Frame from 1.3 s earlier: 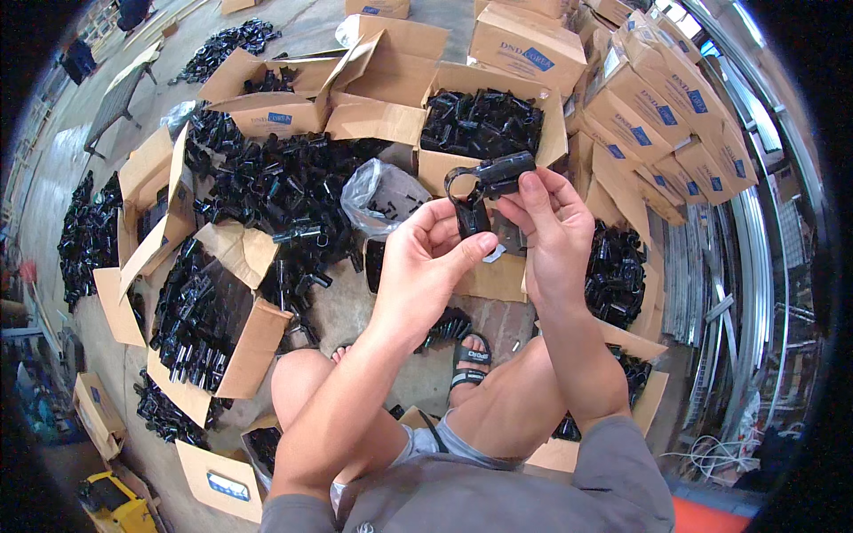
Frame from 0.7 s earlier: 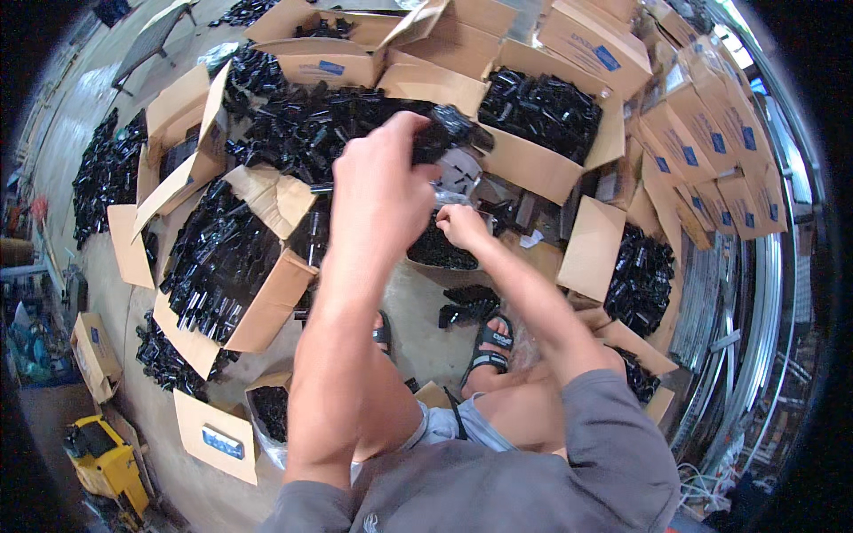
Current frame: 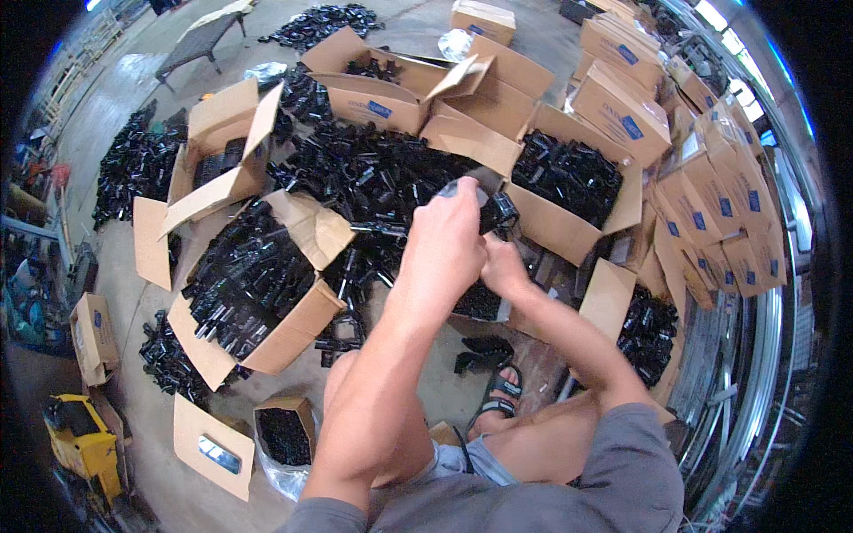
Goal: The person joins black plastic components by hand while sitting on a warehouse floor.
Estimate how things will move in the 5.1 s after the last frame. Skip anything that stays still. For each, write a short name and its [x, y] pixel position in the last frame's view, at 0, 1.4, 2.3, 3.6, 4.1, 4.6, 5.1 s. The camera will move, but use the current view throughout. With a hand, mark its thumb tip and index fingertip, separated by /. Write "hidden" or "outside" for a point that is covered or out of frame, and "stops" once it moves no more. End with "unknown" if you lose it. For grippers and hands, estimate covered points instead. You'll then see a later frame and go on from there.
black pipe joint clamp: [490, 209] [546, 285] [548, 287] [496, 141] [492, 128] [541, 159] [586, 205]
left hand: [474, 236]/[471, 188] [508, 287]/[517, 250] [512, 280]/[517, 258] [500, 166]/[511, 154] [497, 160]/[507, 150] [536, 198]/[544, 178] [581, 251]/[571, 209]
right hand: [477, 251]/[479, 244] [539, 287]/[540, 276] [540, 287]/[542, 278] [460, 280]/[464, 278] [494, 281]/[497, 275] [549, 237]/[544, 228] [594, 230]/[593, 217]

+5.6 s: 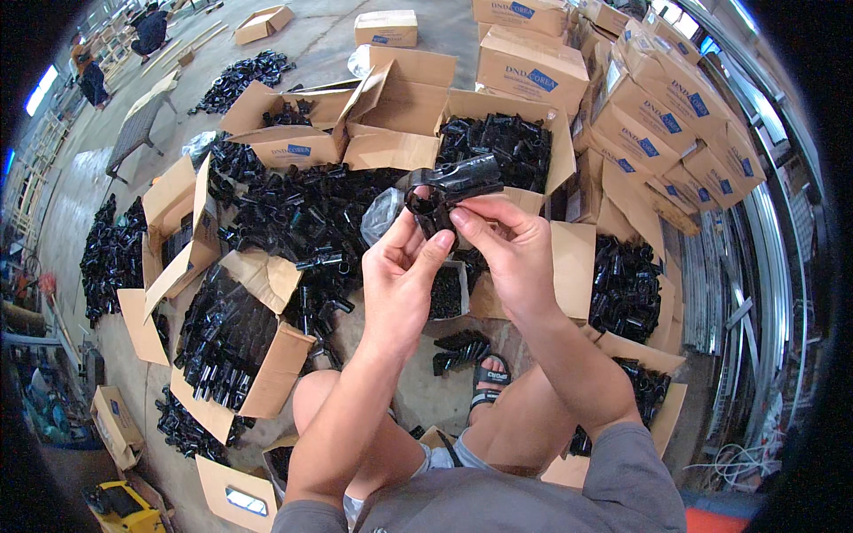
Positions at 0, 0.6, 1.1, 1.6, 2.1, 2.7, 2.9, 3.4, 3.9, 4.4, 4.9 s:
black pipe joint clamp: [446, 191] [445, 193] [462, 195] [463, 193] [456, 190] [458, 195] [454, 199] [485, 225] [655, 389] hidden hidden
left hand: [449, 237]/[432, 197] [448, 235]/[435, 200] [461, 233]/[442, 191] [459, 234]/[436, 191] [454, 234]/[435, 192] [460, 241]/[442, 196] [456, 243]/[436, 199] [466, 271]/[445, 284] [475, 305]/[475, 260] [432, 265]/[435, 264] [435, 366]/[426, 354]
right hand: [459, 217]/[455, 203] [453, 222]/[451, 209] [466, 216]/[464, 203] [473, 215]/[465, 205] [465, 221]/[461, 205] [470, 226]/[464, 209] [465, 225]/[460, 210] [471, 219]/[458, 220] [643, 391]/[656, 390] [542, 328]/[541, 330] [489, 312]/[493, 300]

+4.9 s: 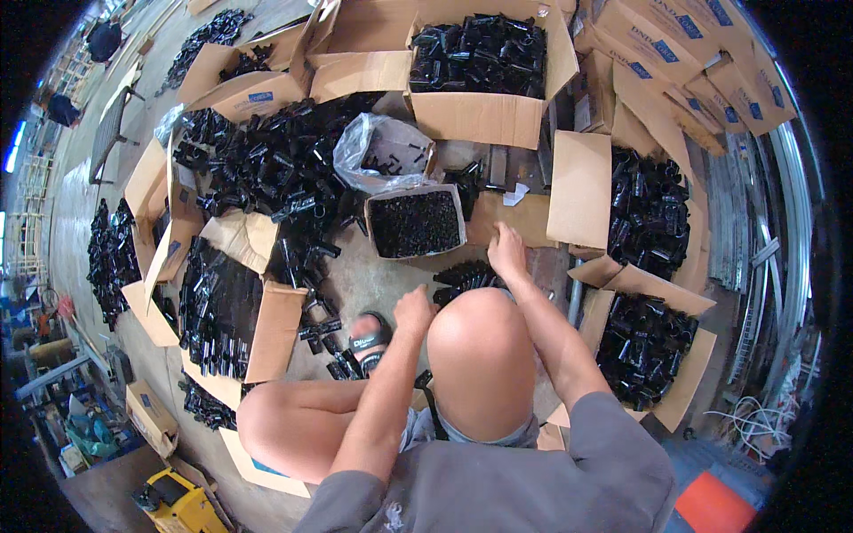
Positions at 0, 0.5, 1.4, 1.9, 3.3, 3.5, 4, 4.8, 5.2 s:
black pipe joint half: [445, 294] [428, 291] [342, 246] [371, 266] [175, 185] [179, 182] [191, 168] [227, 170] [257, 192]
black pipe joint half: hidden [470, 190] [421, 159] [406, 218] [251, 131] [264, 131] [264, 116] [330, 126] [371, 143]
small black bolt: hidden hidden hidden hidden hidden hidden hidden [367, 130] [418, 139]
left hand: [435, 306]/[426, 293] [426, 289]/[427, 288] [428, 227]/[426, 193] [422, 267]/[400, 237] [205, 154]/[207, 130] [214, 156]/[217, 132] [235, 143]/[237, 124] [252, 156]/[262, 121] [292, 168]/[286, 127]
right hand: [493, 240]/[496, 224] [471, 199]/[480, 190] [430, 201]/[422, 162] [400, 240]/[412, 205] [403, 203]/[407, 202] [404, 221]/[407, 218] [389, 224]/[405, 225] [386, 141]/[392, 113] [413, 153]/[425, 132]

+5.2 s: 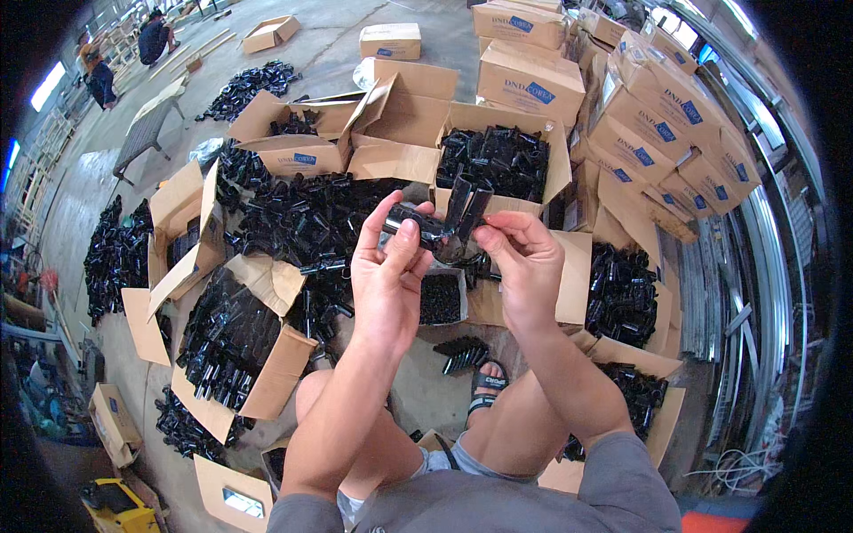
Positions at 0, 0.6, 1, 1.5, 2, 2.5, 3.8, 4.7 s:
black pipe joint half: [440, 227] [448, 242] [449, 244] [458, 245] [471, 245] [456, 264] [379, 230] [429, 225]
black pipe joint half: [456, 221] [460, 239] [460, 241] [469, 245] [480, 236] [463, 258] [389, 236] [439, 223]
left hand: [408, 223]/[396, 196] [420, 236]/[397, 193] [426, 240]/[401, 196] [438, 254]/[407, 198] [466, 275]/[449, 231] [439, 241]/[455, 238] [360, 215]/[368, 216] [425, 228]/[419, 215]
right hand: [477, 231]/[485, 220] [486, 247]/[495, 235] [486, 248]/[492, 238] [496, 251]/[501, 235] [502, 249]/[492, 237] [462, 248]/[460, 240] [443, 316]/[446, 309] [451, 241]/[452, 229]

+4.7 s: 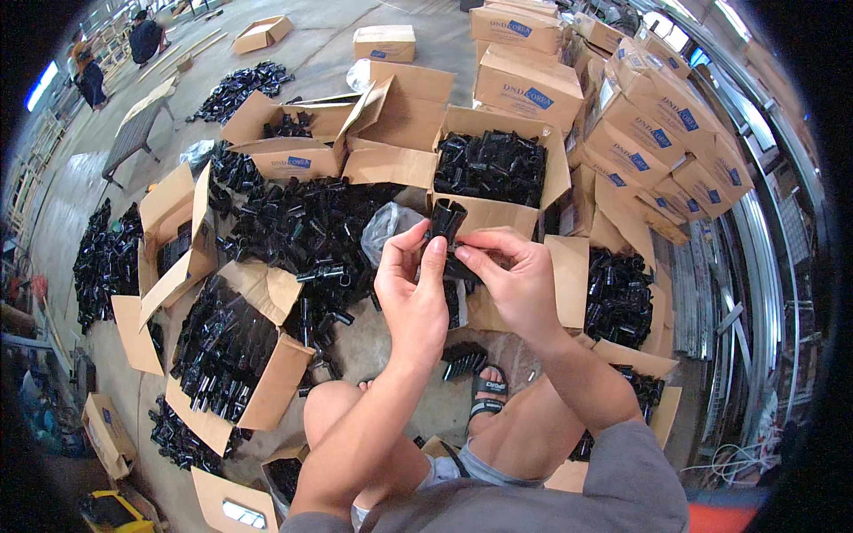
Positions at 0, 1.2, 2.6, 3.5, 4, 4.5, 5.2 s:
left hand: [439, 239]/[430, 225] [441, 245]/[430, 230] [435, 244]/[425, 228] [441, 245]/[428, 229] [454, 249]/[440, 231] [441, 250]/[427, 227] [450, 252]/[432, 220]

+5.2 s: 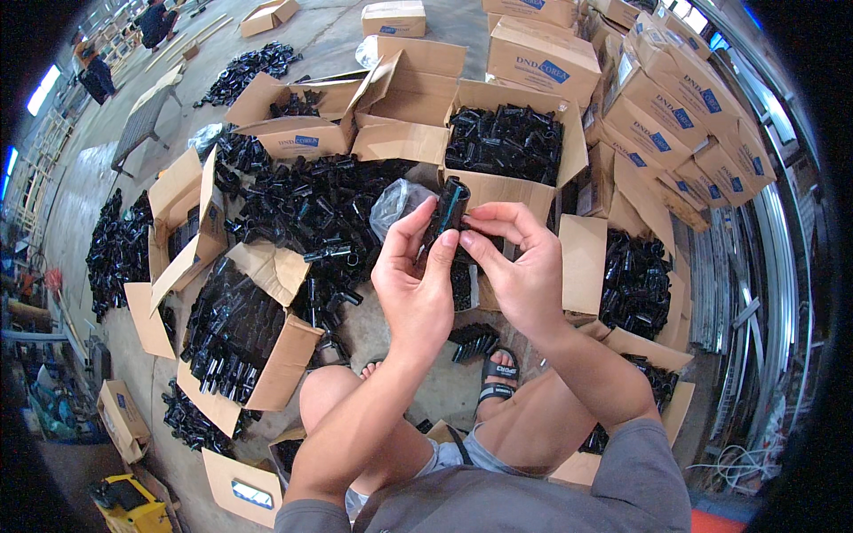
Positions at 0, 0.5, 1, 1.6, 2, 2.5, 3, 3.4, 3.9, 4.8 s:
black pipe joint half: [444, 213] [450, 214] [444, 211] [444, 212] [439, 212] [441, 225] [415, 215] [359, 171] [381, 175] [398, 185]
black pipe joint half: [453, 212] [460, 211] [453, 210] [454, 209] [448, 211] [449, 233] [429, 219] [372, 164] [396, 169] [413, 176]
left hand: [451, 233]/[432, 199] [456, 235]/[436, 199] [450, 232]/[431, 199] [449, 230]/[432, 198] [447, 233]/[427, 201] [456, 250]/[447, 223] [406, 205]/[400, 211] [332, 174]/[341, 166] [363, 176]/[358, 163] [372, 191]/[375, 183]
right hand: [468, 236]/[475, 222] [475, 228]/[482, 217] [464, 237]/[472, 219] [466, 235]/[475, 221] [466, 232]/[472, 216] [488, 212]/[486, 204] [508, 179]/[496, 179] [416, 279]/[419, 273] [421, 297]/[424, 294] [462, 216]/[466, 203]

